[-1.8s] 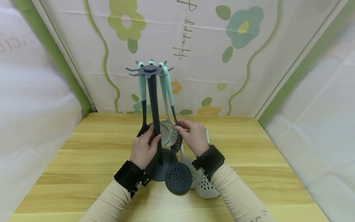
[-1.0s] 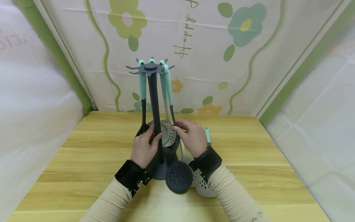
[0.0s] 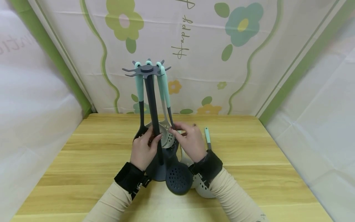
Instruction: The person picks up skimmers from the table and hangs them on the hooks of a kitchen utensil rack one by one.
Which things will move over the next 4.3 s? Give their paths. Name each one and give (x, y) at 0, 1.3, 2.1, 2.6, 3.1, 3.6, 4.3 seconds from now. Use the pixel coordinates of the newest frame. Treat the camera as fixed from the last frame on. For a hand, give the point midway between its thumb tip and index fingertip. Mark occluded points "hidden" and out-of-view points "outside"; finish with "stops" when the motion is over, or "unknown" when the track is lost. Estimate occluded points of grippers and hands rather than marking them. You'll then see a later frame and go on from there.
right hand: (170, 129) (180, 131) (190, 132) (195, 132) (201, 135) (207, 137) (210, 144)

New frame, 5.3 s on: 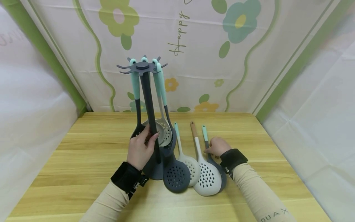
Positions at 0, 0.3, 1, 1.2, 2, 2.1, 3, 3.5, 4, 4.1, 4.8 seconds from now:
dark skimmer with mint handle: (207, 146) (208, 145) (208, 145) (207, 145) (209, 141) (209, 141) (215, 136) (219, 133) (220, 129) (220, 129) (218, 125)
white skimmer with wooden handle: (207, 175) (207, 175) (207, 175) (207, 175) (209, 174) (209, 174) (212, 170) (213, 170) (214, 170) stops
right hand: (208, 154) (208, 155) (209, 156) (209, 156) (210, 150) (210, 150) (215, 144) (218, 139) (220, 135) (220, 135) (219, 131)

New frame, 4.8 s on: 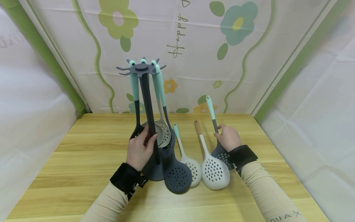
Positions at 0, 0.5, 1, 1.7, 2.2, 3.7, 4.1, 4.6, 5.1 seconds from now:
dark skimmer with mint handle: (215, 125) (214, 125) (211, 125) (211, 124) (212, 124) (209, 123) (208, 122) (207, 120) (204, 118)
right hand: (218, 132) (216, 131) (214, 131) (214, 130) (214, 129) (210, 126) (209, 125) (208, 124) (205, 123)

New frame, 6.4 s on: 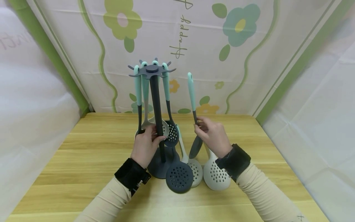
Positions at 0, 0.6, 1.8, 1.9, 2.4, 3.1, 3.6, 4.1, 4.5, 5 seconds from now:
dark skimmer with mint handle: (196, 117) (193, 115) (188, 113) (188, 113) (188, 113) (185, 114) (185, 114) (183, 115) (182, 115) (179, 116)
right hand: (196, 124) (193, 122) (189, 119) (189, 119) (188, 119) (186, 121) (185, 122) (184, 123) (182, 123) (180, 124)

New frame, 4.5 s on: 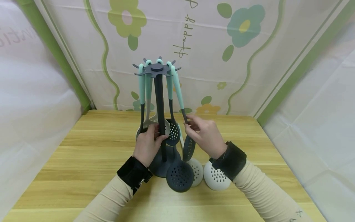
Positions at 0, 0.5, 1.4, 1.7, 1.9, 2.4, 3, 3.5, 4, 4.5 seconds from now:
dark skimmer with mint handle: (185, 115) (182, 115) (180, 115) (180, 114) (181, 114) (180, 114) (180, 113) stops
right hand: (185, 123) (183, 123) (180, 123) (180, 122) (180, 122) (180, 123) (179, 122) (176, 122) stops

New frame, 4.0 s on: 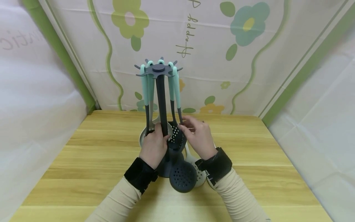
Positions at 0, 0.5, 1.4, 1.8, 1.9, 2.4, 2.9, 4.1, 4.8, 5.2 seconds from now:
right hand: (179, 123) (179, 124) (188, 124) (193, 125) (194, 126) (198, 127) (202, 130) (209, 137) (213, 141) (213, 142)

